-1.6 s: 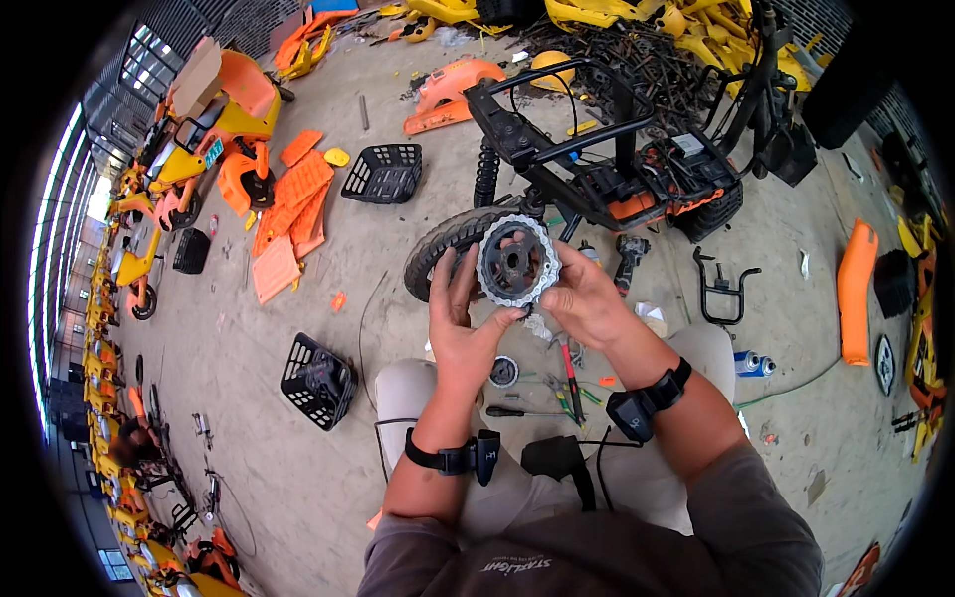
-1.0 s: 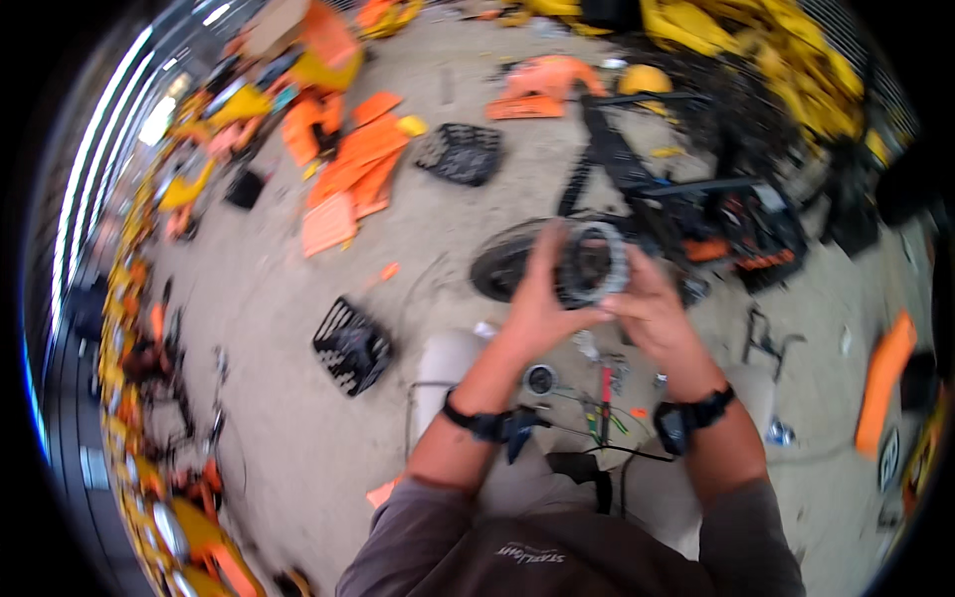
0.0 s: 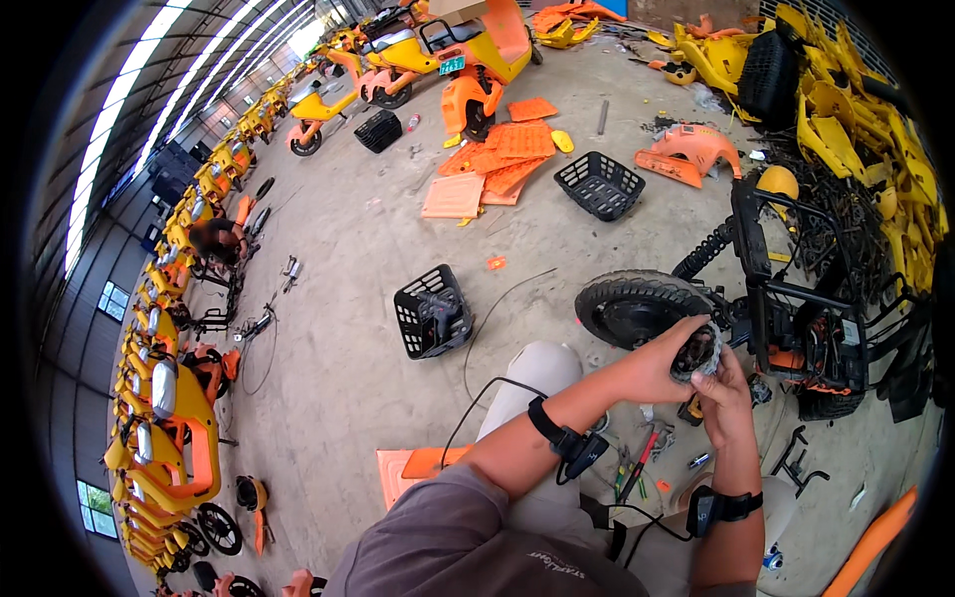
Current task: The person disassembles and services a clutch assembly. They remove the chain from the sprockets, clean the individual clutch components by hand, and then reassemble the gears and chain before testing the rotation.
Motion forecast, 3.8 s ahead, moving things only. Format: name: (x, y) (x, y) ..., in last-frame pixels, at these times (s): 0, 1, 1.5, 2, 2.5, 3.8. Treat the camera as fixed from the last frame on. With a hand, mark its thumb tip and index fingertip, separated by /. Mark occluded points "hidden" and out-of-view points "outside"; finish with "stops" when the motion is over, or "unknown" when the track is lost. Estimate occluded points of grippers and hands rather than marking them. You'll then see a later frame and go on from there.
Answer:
left hand: (689, 389)/(706, 314) (686, 405)/(702, 331) (689, 410)/(700, 335) (687, 409)/(691, 331) (698, 383)/(690, 307) (691, 385)/(676, 315)
right hand: (697, 376)/(707, 337) (693, 390)/(702, 350) (696, 391)/(702, 353) (697, 389)/(701, 356) (711, 359)/(713, 338) (697, 360)/(696, 339)

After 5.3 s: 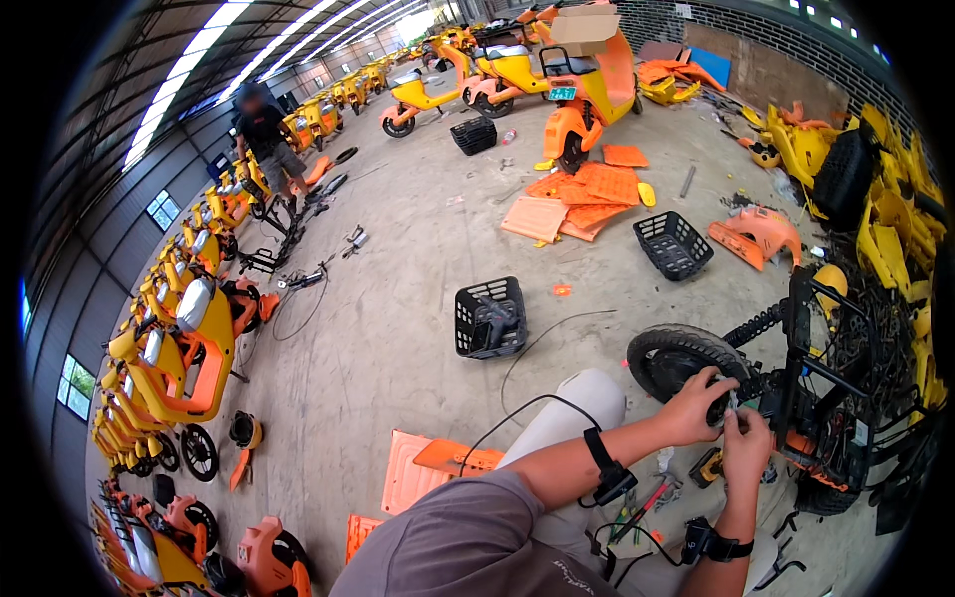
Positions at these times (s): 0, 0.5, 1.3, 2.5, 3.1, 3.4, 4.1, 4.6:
round metal clutch sprocket wrapped with silver chain: (724, 404) (734, 405) (706, 419) (718, 418) (725, 416) (737, 418) (704, 418) (712, 387)
left hand: (716, 431)/(733, 382) (729, 425)/(739, 376) (705, 447)/(719, 385) (709, 454)/(726, 381) (707, 456)/(737, 386) (703, 460)/(731, 391) (701, 364)/(728, 401) (707, 346)/(732, 363)
right hand: (731, 413)/(735, 417) (737, 411)/(745, 417) (721, 443)/(722, 438) (726, 438)/(733, 404) (713, 447)/(733, 396) (709, 452)/(756, 399) (692, 456)/(728, 393) (709, 431)/(750, 373)

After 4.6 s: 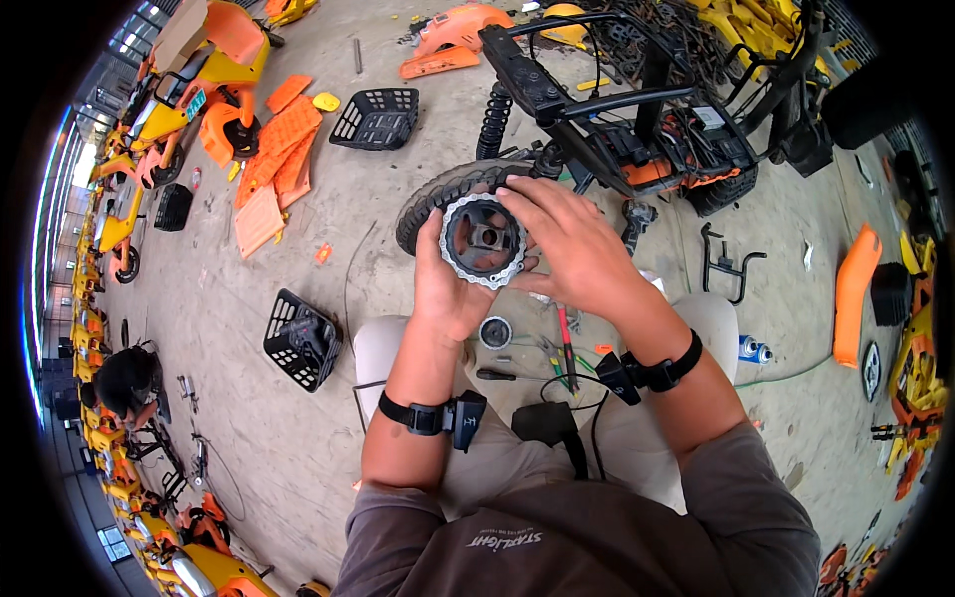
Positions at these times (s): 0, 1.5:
round metal clutch sprocket wrapped with silver chain: (482, 240) (498, 263)
left hand: (436, 209)/(485, 191) (454, 247)/(484, 214)
right hand: (528, 279)/(506, 192) (547, 280)/(548, 257)

